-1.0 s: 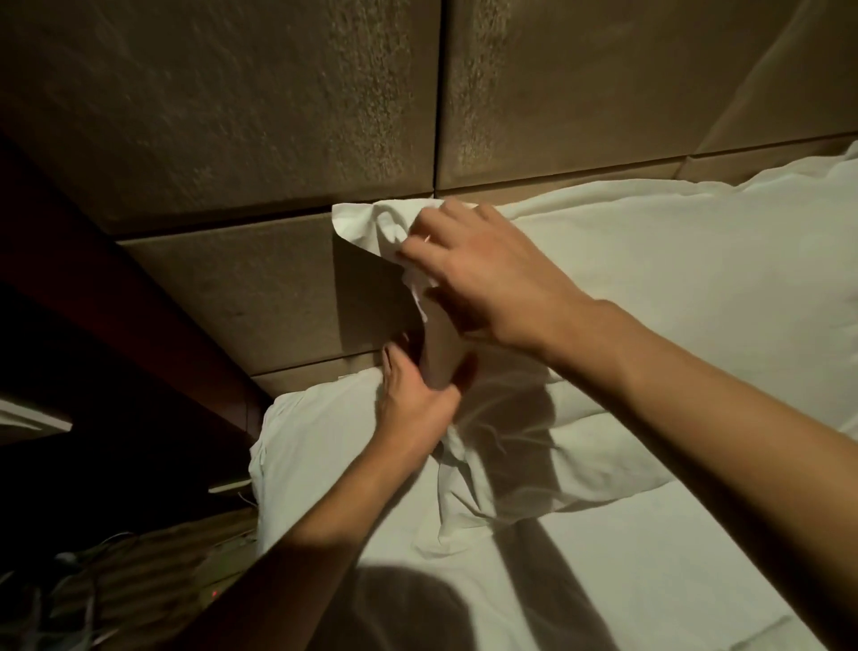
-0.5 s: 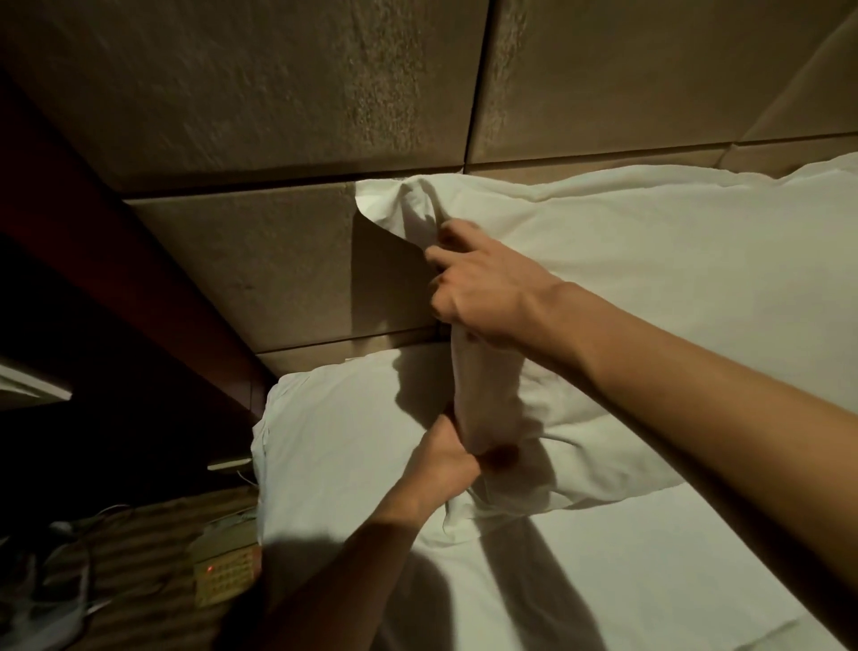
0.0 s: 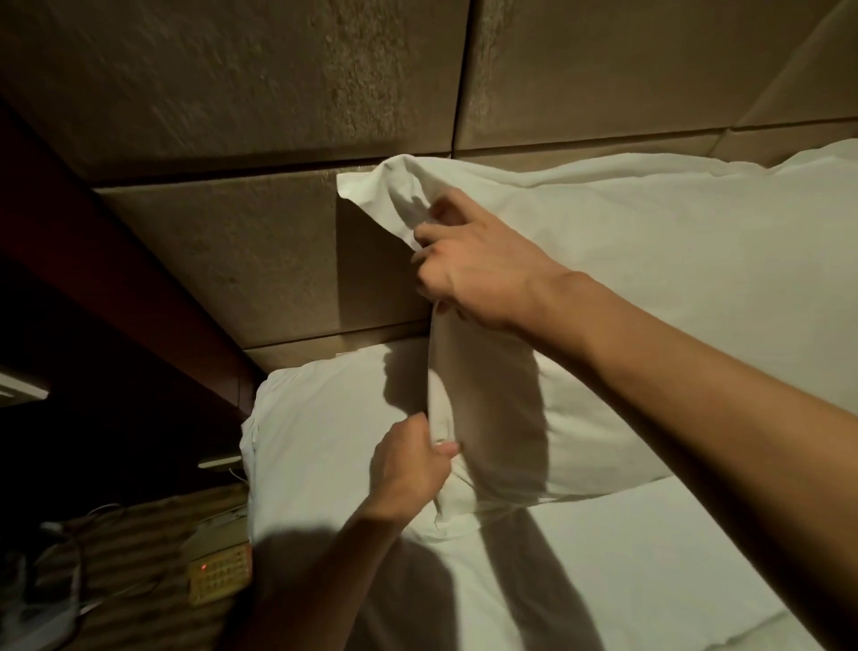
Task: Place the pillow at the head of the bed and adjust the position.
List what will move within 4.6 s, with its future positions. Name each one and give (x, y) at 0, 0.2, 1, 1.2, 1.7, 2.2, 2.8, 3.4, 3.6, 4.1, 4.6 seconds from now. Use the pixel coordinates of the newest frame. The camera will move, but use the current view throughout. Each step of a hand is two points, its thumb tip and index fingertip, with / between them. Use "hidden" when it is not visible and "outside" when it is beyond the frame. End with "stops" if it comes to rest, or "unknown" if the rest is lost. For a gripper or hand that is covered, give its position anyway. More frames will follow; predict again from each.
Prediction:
white pillow: (643, 319) (638, 322) (639, 325) (636, 325) (639, 326) (639, 326) (630, 334) (590, 336) stops
left hand: (452, 440)/(432, 436) (454, 442)/(433, 437) (437, 424)/(425, 412) (437, 428)/(422, 417) (442, 310)/(411, 298) (415, 263)/(417, 286) (427, 243)/(388, 255) (718, 177)/(706, 136) outside outside outside
right hand: (444, 285)/(433, 292) (437, 288)/(428, 296) (481, 215)/(455, 200) (469, 217)/(444, 210) (450, 211)/(441, 194) (439, 208)/(430, 197) (444, 198)/(451, 204) (746, 174)/(740, 160) outside outside outside

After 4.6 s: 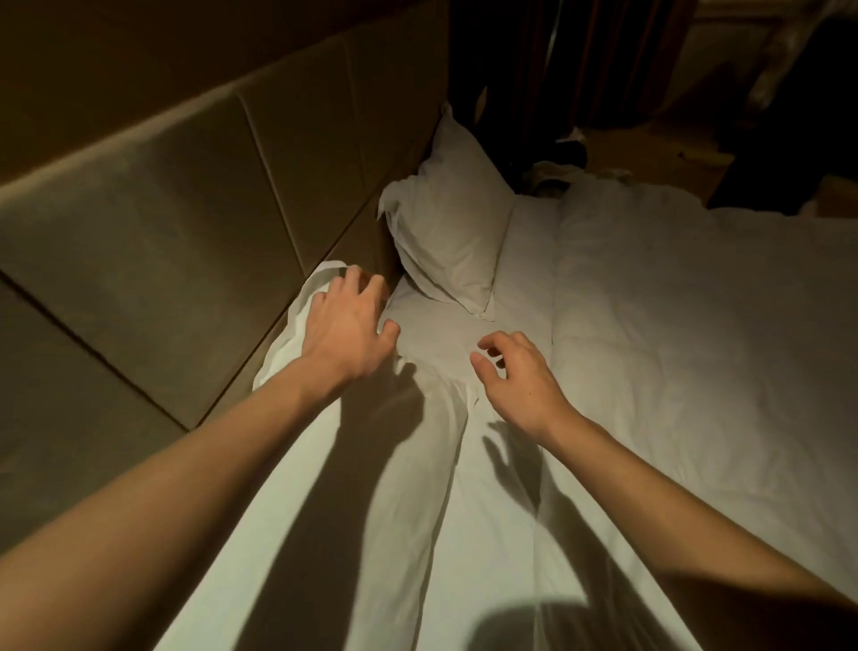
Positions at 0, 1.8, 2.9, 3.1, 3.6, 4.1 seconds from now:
white pillow: (328, 517) (336, 443) (339, 434) (339, 426) (344, 427) (354, 428)
left hand: (392, 319)/(378, 298) (369, 321)/(360, 310) (374, 316)/(374, 307) (368, 310)/(365, 300) (375, 310)/(374, 307) (429, 280)/(420, 285)
right hand: (476, 353)/(477, 345) (449, 390)/(440, 390) (451, 403)/(444, 397) (466, 391)/(455, 384) (469, 399)/(461, 389) (495, 344)/(494, 344)

